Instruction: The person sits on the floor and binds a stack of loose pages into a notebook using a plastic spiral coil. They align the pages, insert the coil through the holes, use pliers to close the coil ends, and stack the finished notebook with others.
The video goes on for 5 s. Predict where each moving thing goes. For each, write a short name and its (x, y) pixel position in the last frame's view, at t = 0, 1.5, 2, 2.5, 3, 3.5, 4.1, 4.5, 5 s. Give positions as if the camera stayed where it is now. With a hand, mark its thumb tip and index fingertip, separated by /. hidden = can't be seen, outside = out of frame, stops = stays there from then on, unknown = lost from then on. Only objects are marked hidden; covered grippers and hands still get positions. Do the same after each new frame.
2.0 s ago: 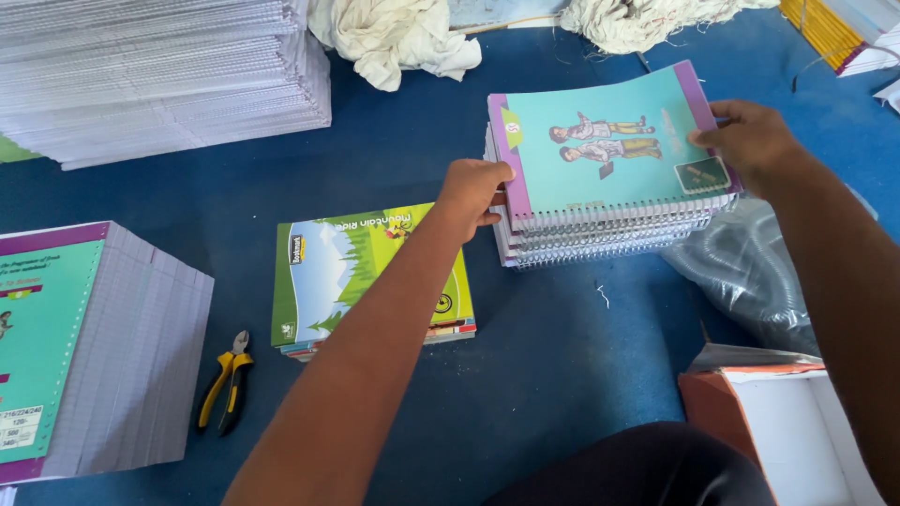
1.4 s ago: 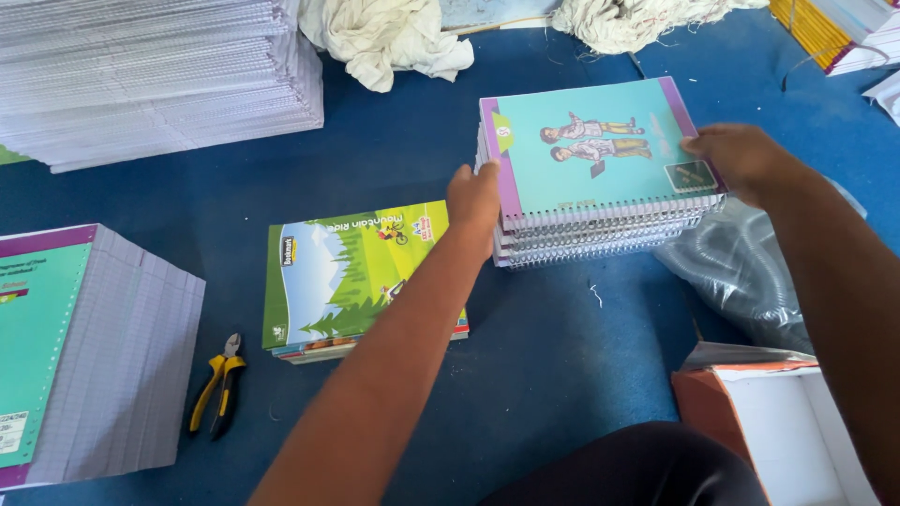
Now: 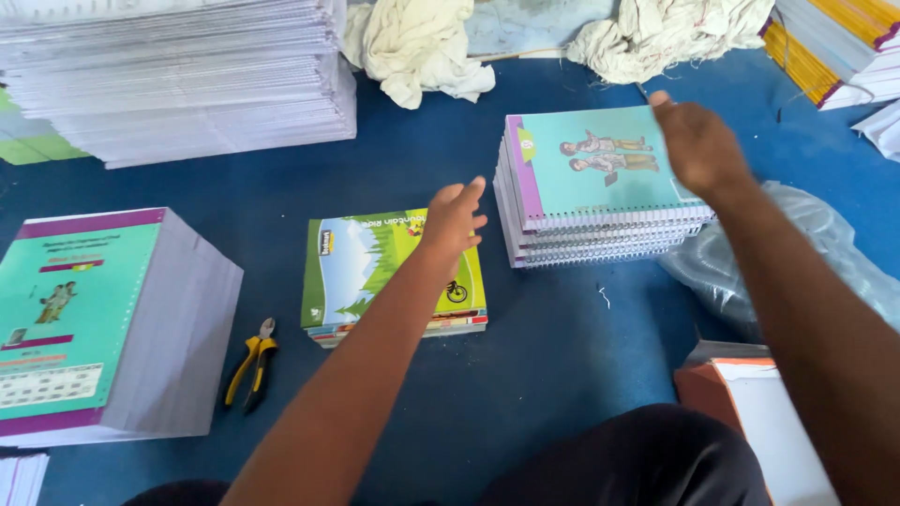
left hand: (479, 182)/(469, 189) (363, 322)/(370, 289) (218, 306)/(175, 277) (200, 329)/(144, 297) (188, 338)/(151, 314) (179, 335)/(137, 308) (177, 333)/(138, 305) (178, 330)/(142, 307) (191, 328)/(150, 308)
right hand: (660, 96)/(663, 136) (460, 302)/(469, 276) (466, 299)/(470, 264) (473, 298)/(476, 260) (475, 299)/(477, 261) (473, 301)/(476, 262) (374, 329)/(374, 288) (239, 375)/(234, 323) (243, 354)/(211, 299)

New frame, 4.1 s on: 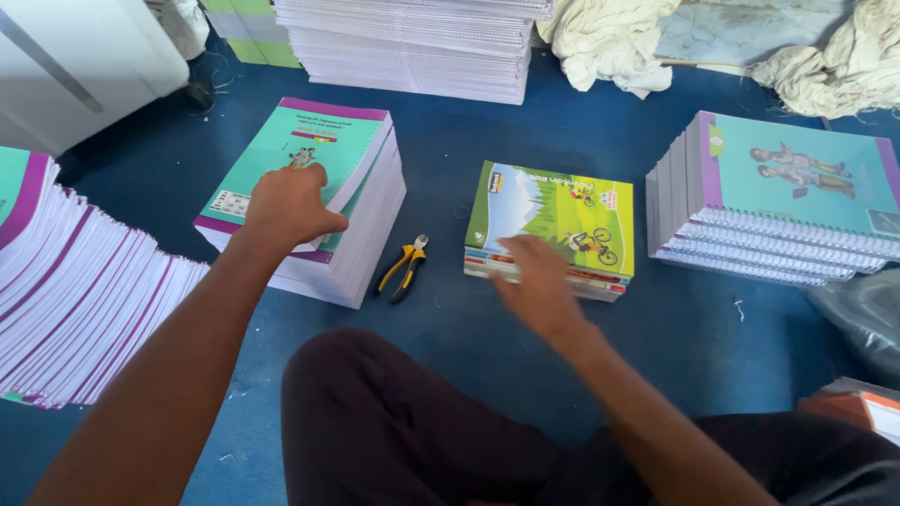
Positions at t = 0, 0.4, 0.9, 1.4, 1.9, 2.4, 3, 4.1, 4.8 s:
left hand: (339, 226)/(317, 194) (341, 224)/(320, 196) (351, 225)/(327, 199) (355, 224)/(330, 197) (359, 228)/(333, 196) (355, 241)/(333, 205) (322, 267)/(336, 202) (320, 259)/(323, 204) (318, 250)/(321, 201)
right hand: (494, 276)/(504, 241) (377, 276)/(381, 233) (377, 263)/(367, 208) (383, 269)/(369, 212) (377, 275)/(360, 225) (387, 269)/(360, 227) (390, 266)/(362, 226) (378, 260)/(364, 228) (373, 280)/(345, 244)

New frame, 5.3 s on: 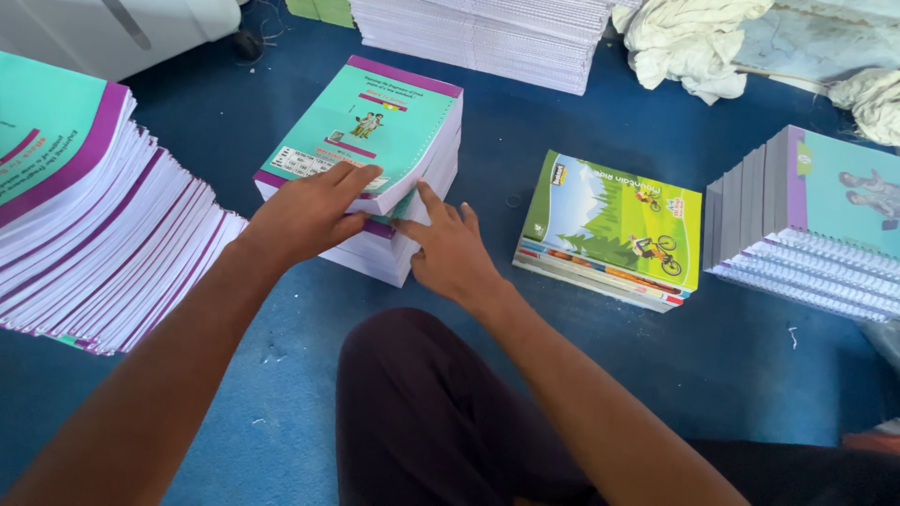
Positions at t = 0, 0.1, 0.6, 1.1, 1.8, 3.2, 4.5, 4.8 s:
bundle of punched pages with teal cover: (364, 128) (364, 128) (365, 129) (363, 129) (375, 138) (557, 195) (604, 235) (590, 242)
left hand: (363, 220)/(372, 171) (363, 220)/(371, 170) (355, 233)/(372, 176) (345, 229)/(371, 180) (384, 224)/(387, 211) (467, 158)/(500, 182) (524, 216)/(531, 218) (516, 226)/(520, 225)

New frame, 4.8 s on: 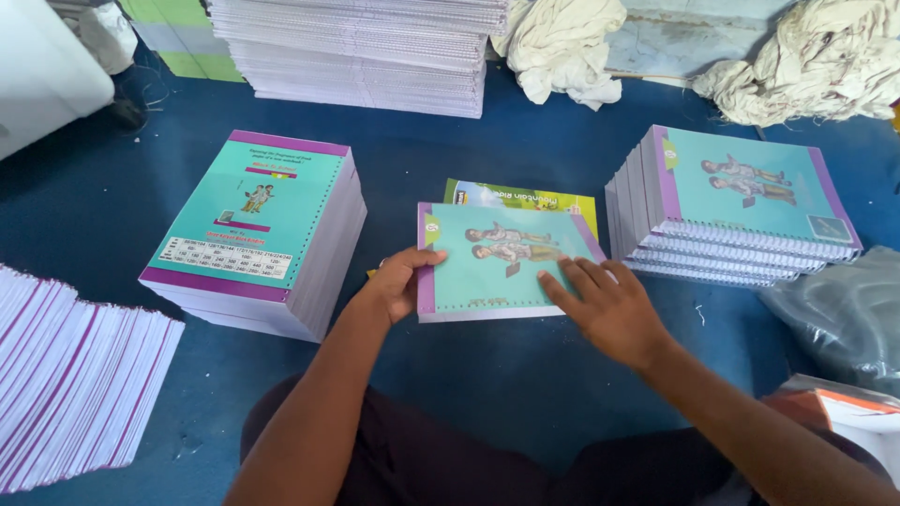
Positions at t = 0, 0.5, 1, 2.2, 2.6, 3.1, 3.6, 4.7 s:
bundle of punched pages with teal cover: (512, 256) (509, 270) (517, 258) (545, 225) stops
left hand: (440, 253)/(447, 249) (442, 272)/(442, 263) (448, 261)/(452, 242) (462, 235)/(454, 201) (458, 226)/(453, 206) (466, 224)/(452, 201) (466, 226)/(446, 194) (448, 241)/(440, 217)
right hand: (576, 313)/(542, 273) (553, 347)/(538, 295) (606, 254)/(633, 239) (613, 256)/(617, 225) (621, 242)/(620, 224) (610, 246)/(617, 219) (608, 247)/(618, 220) (616, 256)/(615, 238)

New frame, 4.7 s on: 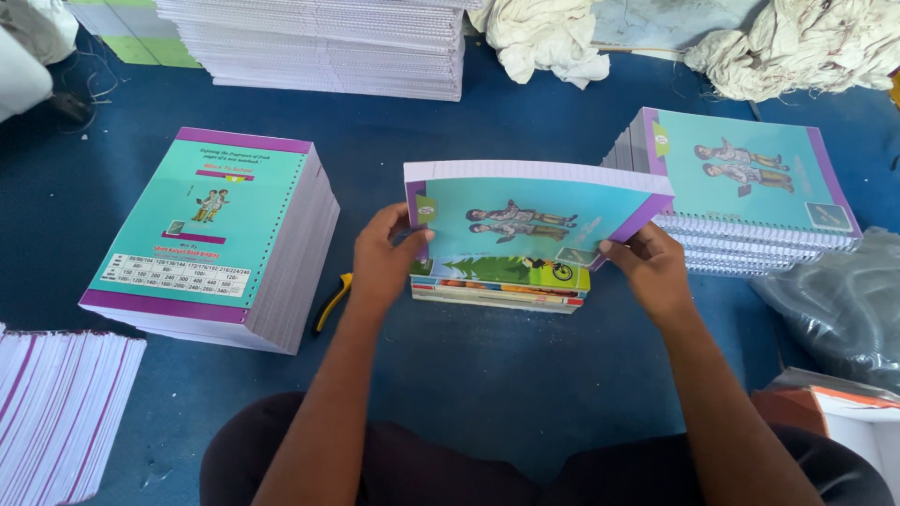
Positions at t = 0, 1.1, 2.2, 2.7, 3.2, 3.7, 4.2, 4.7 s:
bundle of punched pages with teal cover: (529, 216) (522, 230) (518, 247) (518, 247) (519, 246) (525, 252) stops
orange shoebox with white interior: (844, 424) (844, 424) (844, 424) (844, 424) (844, 424) (844, 424) (844, 424) outside
left hand: (429, 237)/(420, 210) (434, 236)/(435, 228) (437, 250)/(430, 250) (440, 254)/(424, 219) (455, 246)/(439, 225) (535, 236)/(526, 220) (675, 254)/(665, 236) (670, 272)/(662, 255)
right hand: (605, 246)/(604, 226) (614, 247)/(607, 236) (598, 258)/(594, 263) (595, 257)/(593, 262) (605, 245)/(619, 238) (716, 231)/(716, 217) (892, 360)/outside outside/(891, 456)

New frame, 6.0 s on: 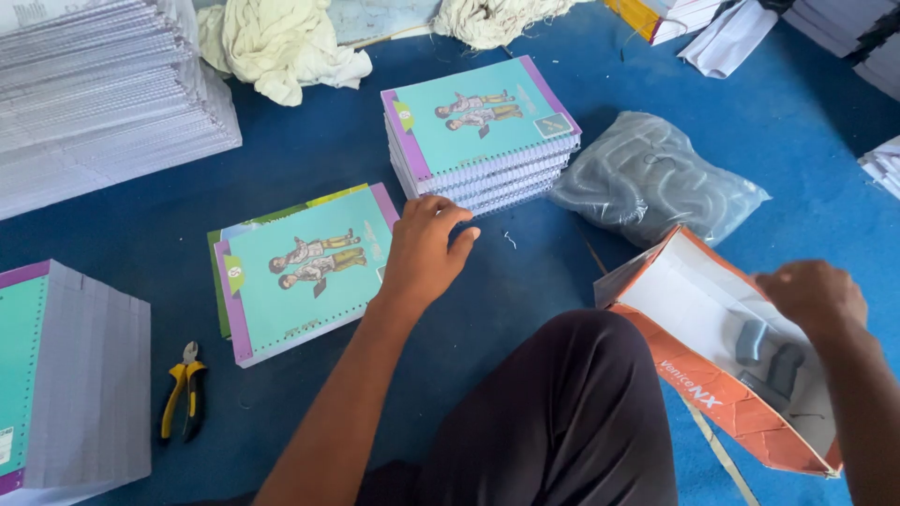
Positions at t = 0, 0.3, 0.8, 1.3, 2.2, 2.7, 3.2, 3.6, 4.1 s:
orange shoebox with white interior: (731, 351) (698, 333) stops
clear plastic spiral coil: (751, 339) (750, 349) (763, 326) (670, 236) (362, 278) (340, 289) (348, 295) (353, 289) (352, 297)
left hand: (474, 232)/(469, 216) (476, 233)/(470, 216) (464, 234)/(460, 218) (448, 238)/(444, 220) (383, 292)/(364, 247) (358, 297)/(350, 268) (376, 303)/(361, 273) (341, 314)/(333, 301) (364, 302)/(359, 290)
right hand: (760, 281)/(773, 288) (727, 331)/(772, 354) (745, 319)/(770, 341) (720, 209)/(748, 183) (382, 266)/(412, 283) (400, 283)/(392, 268) (406, 273)/(400, 275) (427, 236)/(424, 247) (398, 272)/(399, 282)

